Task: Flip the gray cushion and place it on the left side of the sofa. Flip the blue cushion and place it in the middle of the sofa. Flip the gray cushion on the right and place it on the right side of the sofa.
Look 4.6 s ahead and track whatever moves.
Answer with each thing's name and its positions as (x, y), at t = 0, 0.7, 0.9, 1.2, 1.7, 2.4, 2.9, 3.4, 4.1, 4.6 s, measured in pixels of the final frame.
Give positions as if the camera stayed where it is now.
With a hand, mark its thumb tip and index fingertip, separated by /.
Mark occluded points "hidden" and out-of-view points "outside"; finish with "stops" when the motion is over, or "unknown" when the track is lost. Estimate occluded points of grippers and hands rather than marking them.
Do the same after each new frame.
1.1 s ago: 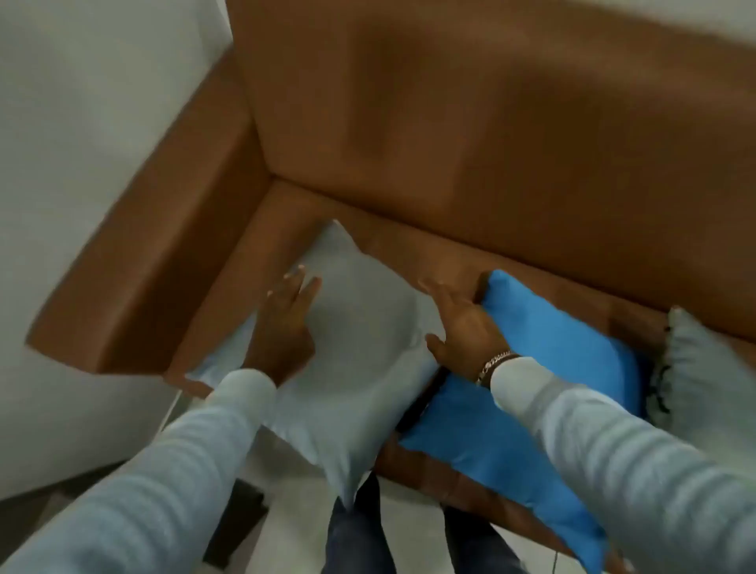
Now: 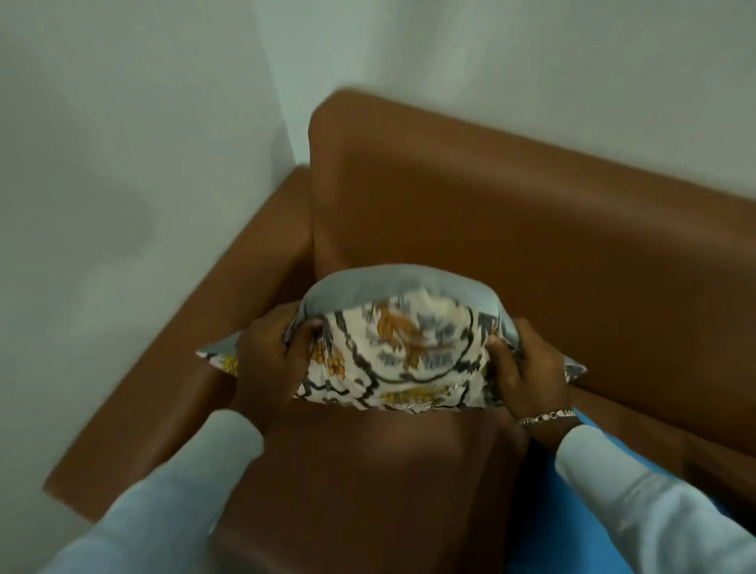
gray cushion with cream floral front: (396, 341) (415, 275) (394, 274) stops
blue cushion with fan pattern: (573, 521) (573, 521) (573, 521) (573, 521) (576, 567) (641, 440) (637, 348) (536, 316) stops
left hand: (314, 316)/(317, 323) (342, 244)/(336, 224) (405, 325)/(374, 288) (556, 523)/(554, 466) outside (663, 464)/(672, 447) (621, 319)/(610, 323) (731, 509)/(729, 455) outside outside
right hand: (489, 334)/(490, 335) (507, 264)/(515, 253) (527, 361)/(547, 332) (642, 537)/(645, 508) outside outside outside outside outside outside

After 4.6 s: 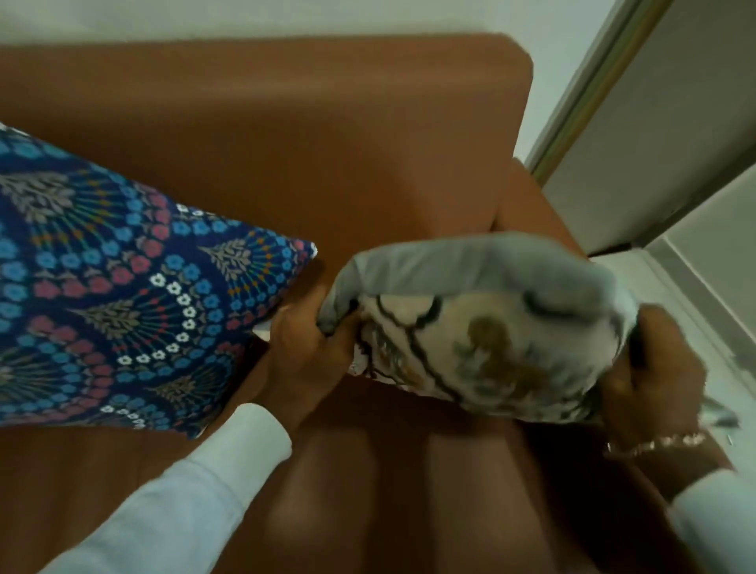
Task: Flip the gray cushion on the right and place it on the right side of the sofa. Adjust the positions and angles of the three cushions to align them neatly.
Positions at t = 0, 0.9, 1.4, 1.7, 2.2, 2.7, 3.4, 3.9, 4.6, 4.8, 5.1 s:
blue cushion with fan pattern: (112, 296) (61, 272) (152, 276) (139, 286) (124, 256) (18, 260) stops
gray cushion with cream floral front: (484, 331) (448, 242) (451, 237) stops
left hand: (363, 305)/(349, 324) (268, 234)/(274, 218) outside outside outside (45, 234)/outside (40, 278)/outside (405, 222)/(355, 176) (298, 198)/(262, 131) (50, 217)/outside outside
right hand: (610, 334)/(605, 330) (511, 129)/(499, 126) (205, 290)/(233, 233) (162, 302)/(168, 272) (243, 261)/(245, 244) (82, 226)/(70, 148) (243, 230)/(274, 175) (499, 195)/(526, 160) (339, 181)/(360, 136) (74, 206)/(84, 145) outside

